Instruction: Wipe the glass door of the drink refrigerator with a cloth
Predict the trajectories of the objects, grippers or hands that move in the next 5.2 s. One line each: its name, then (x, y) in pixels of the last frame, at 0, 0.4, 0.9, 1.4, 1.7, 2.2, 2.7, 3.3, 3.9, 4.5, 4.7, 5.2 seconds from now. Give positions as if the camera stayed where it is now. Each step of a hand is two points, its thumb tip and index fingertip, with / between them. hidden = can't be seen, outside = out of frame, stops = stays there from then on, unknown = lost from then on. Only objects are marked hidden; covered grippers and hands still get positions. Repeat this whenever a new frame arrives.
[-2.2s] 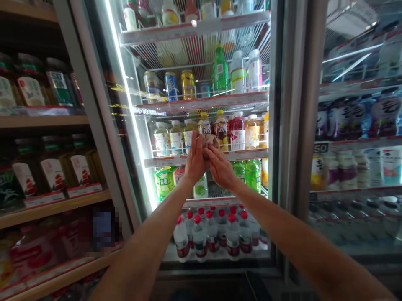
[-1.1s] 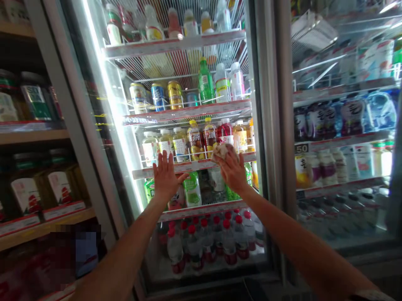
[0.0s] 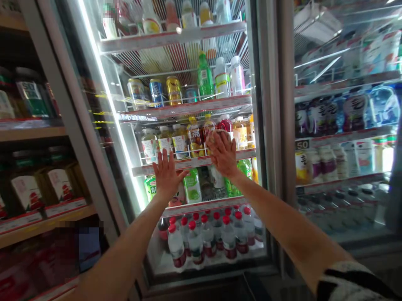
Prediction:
crumpled beige cloth: (217, 140) (211, 145) (227, 148) (233, 150) (236, 152) (233, 157) (229, 159) (243, 155) (251, 154) (244, 162) (214, 173) (219, 173)
left hand: (190, 170)/(172, 152) (190, 170)/(172, 152) (190, 172)/(173, 152) (188, 179)/(176, 157) (188, 183)/(177, 158) (187, 183)/(179, 163) unknown
right hand: (210, 154)/(207, 143) (207, 157)/(201, 145) (222, 159)/(218, 146) (227, 162)/(223, 149) (231, 164)/(225, 152) (230, 170)/(222, 159) (226, 171)/(219, 161) (235, 167)/(231, 154) (242, 167)/(240, 152) (236, 174)/(231, 161) (213, 186)/(204, 176) (218, 184)/(210, 174)

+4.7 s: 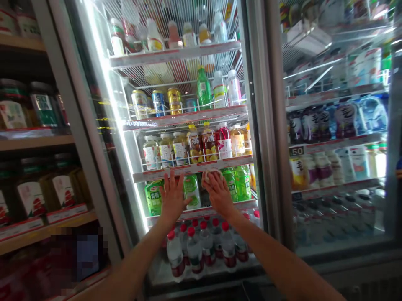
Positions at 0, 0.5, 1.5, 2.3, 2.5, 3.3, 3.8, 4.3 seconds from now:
crumpled beige cloth: (212, 178) (216, 178) (234, 176) (232, 181) (237, 174) (234, 179) (230, 174) (231, 173)
left hand: (189, 197)/(183, 173) (189, 201)/(184, 177) (191, 204)/(186, 180) (191, 207)/(188, 184) (193, 209)/(189, 184) stops
right hand: (211, 190)/(202, 181) (216, 189)/(208, 179) (228, 188)/(222, 176) (231, 191)/(222, 182) (233, 187)/(226, 176) (232, 191)/(223, 181) (230, 184)/(221, 176) (231, 185)/(223, 178)

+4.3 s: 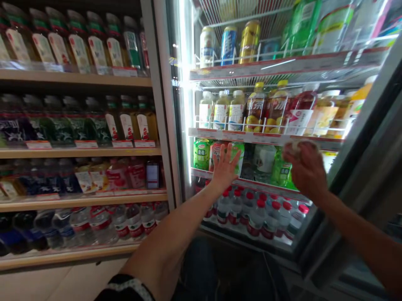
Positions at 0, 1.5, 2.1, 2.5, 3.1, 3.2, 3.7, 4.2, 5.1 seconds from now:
crumpled beige cloth: (301, 151) (261, 160) (318, 141) (335, 148) (313, 148) (288, 166) (255, 166) (248, 159) (236, 162)
right hand: (293, 165)/(284, 155) (259, 172)/(250, 164) (305, 158)/(297, 147) (320, 166)/(312, 151) (303, 164)/(295, 150) (286, 175)/(275, 164) (256, 175)/(243, 165) (249, 169)/(237, 160) (237, 172)/(226, 164)

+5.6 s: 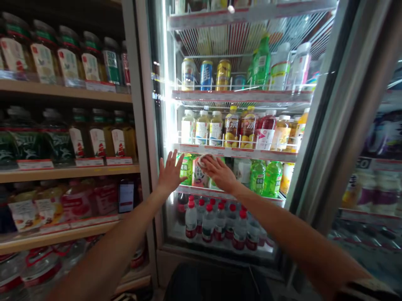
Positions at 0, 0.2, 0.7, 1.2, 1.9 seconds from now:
crumpled beige cloth: (208, 162) (207, 148) (200, 153) (211, 153) (239, 135)
left hand: (185, 175)/(183, 154) (185, 174)/(182, 153) (183, 164)/(182, 141) (192, 157)/(191, 133) (215, 154)/(211, 127)
right hand: (209, 171)/(198, 165) (204, 161)/(196, 152) (201, 163)/(191, 156) (213, 161)/(202, 156) (237, 146)/(228, 139)

